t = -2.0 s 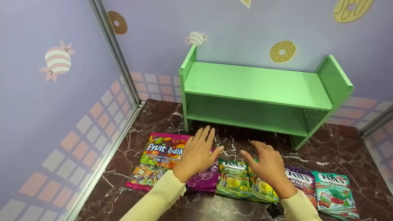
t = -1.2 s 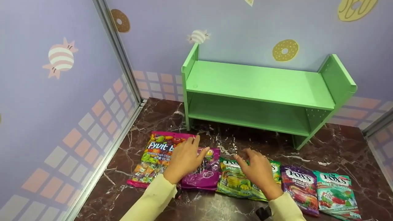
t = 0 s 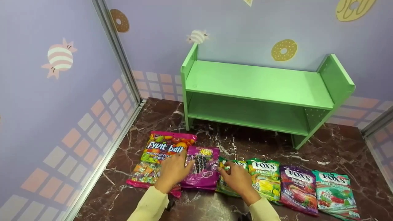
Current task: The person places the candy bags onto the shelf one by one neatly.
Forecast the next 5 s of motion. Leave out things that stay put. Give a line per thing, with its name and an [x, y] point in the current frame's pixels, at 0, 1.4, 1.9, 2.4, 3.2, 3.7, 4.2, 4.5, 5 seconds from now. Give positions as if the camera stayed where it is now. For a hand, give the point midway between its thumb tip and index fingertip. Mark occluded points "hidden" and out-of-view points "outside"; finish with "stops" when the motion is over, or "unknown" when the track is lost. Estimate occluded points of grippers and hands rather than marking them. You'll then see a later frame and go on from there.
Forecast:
purple grape candy bag: [201, 168] [201, 168] [201, 167] [202, 166] [203, 164] [206, 157] [211, 151] [216, 146] [219, 141]
left hand: [188, 153] [188, 165] [188, 163] [188, 161] [189, 158] [192, 152] [197, 144] [200, 140] [204, 134]
right hand: [219, 164] [212, 172] [213, 173] [211, 169] [213, 164] [216, 160] [222, 153] [225, 149] [229, 143]

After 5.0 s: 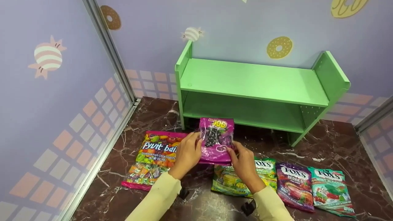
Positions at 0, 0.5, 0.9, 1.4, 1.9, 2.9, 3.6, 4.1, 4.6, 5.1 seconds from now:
purple grape candy bag: [216, 141] [221, 134] [227, 131] [232, 128] [237, 125] [246, 120] [248, 117] [250, 115] [252, 113] [254, 113]
left hand: [200, 134] [205, 128] [211, 124] [216, 121] [222, 118] [233, 111] [237, 117] [239, 115] stops
right hand: [226, 142] [231, 136] [237, 133] [242, 130] [248, 127] [258, 121] [260, 118] [257, 121] [259, 118] [260, 117]

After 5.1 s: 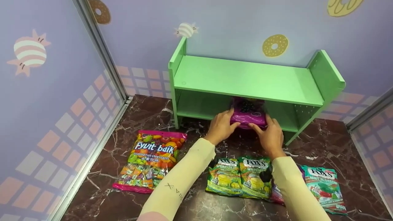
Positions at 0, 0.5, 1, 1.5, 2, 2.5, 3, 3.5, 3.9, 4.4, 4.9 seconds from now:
left hand: [235, 113] [237, 112] [238, 113] [240, 111] [240, 112] [233, 111] [227, 117] [224, 125] [220, 131] [213, 136] [199, 135]
right hand: [256, 116] [257, 115] [258, 113] [261, 113] [261, 114] [263, 119] [262, 122] [255, 129] [246, 134] [231, 141] [215, 145]

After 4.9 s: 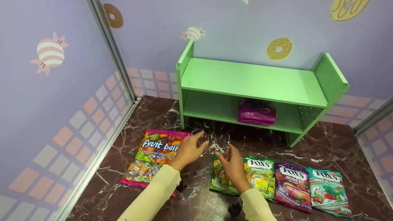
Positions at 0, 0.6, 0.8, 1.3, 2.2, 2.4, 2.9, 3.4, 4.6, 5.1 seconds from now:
large colorful Fruit baik candy bag: [157, 160] [157, 160] [157, 160] [157, 160] [157, 160] [159, 160] [162, 161] [171, 165] [174, 166] [176, 167]
left hand: [204, 134] [188, 132] [183, 132] [168, 134] [139, 143] [141, 144] [144, 146] [154, 148] [155, 157] [157, 156]
right hand: [220, 145] [206, 149] [203, 150] [196, 154] [192, 159] [192, 159] [193, 160] [195, 161] [192, 161] [191, 161]

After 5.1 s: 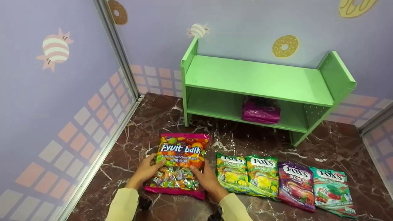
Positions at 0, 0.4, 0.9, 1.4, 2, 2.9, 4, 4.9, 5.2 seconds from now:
large colorful Fruit baik candy bag: [179, 164] [179, 164] [180, 163] [185, 162] [190, 158] [200, 149] [210, 134] [214, 126] [215, 122]
left hand: [160, 153] [161, 156] [162, 156] [166, 155] [170, 151] [180, 142] [191, 125] [194, 117] [196, 112]
right hand: [194, 158] [196, 159] [195, 158] [199, 156] [204, 153] [215, 146] [225, 131] [230, 122] [232, 118]

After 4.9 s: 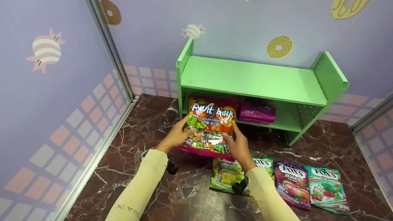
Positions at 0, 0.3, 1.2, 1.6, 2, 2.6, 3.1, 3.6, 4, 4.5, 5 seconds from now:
large colorful Fruit baik candy bag: [210, 126] [211, 123] [211, 117] [211, 114] [211, 114] [210, 111] stops
left hand: [190, 118] [192, 113] [193, 103] [192, 103] [187, 111] [198, 124] [196, 118] [195, 114] [197, 118] [209, 144] [211, 156]
right hand: [226, 123] [228, 118] [227, 123] [225, 127] [224, 125] [225, 121] [231, 120] [235, 123] [250, 124] [274, 116] [267, 114]

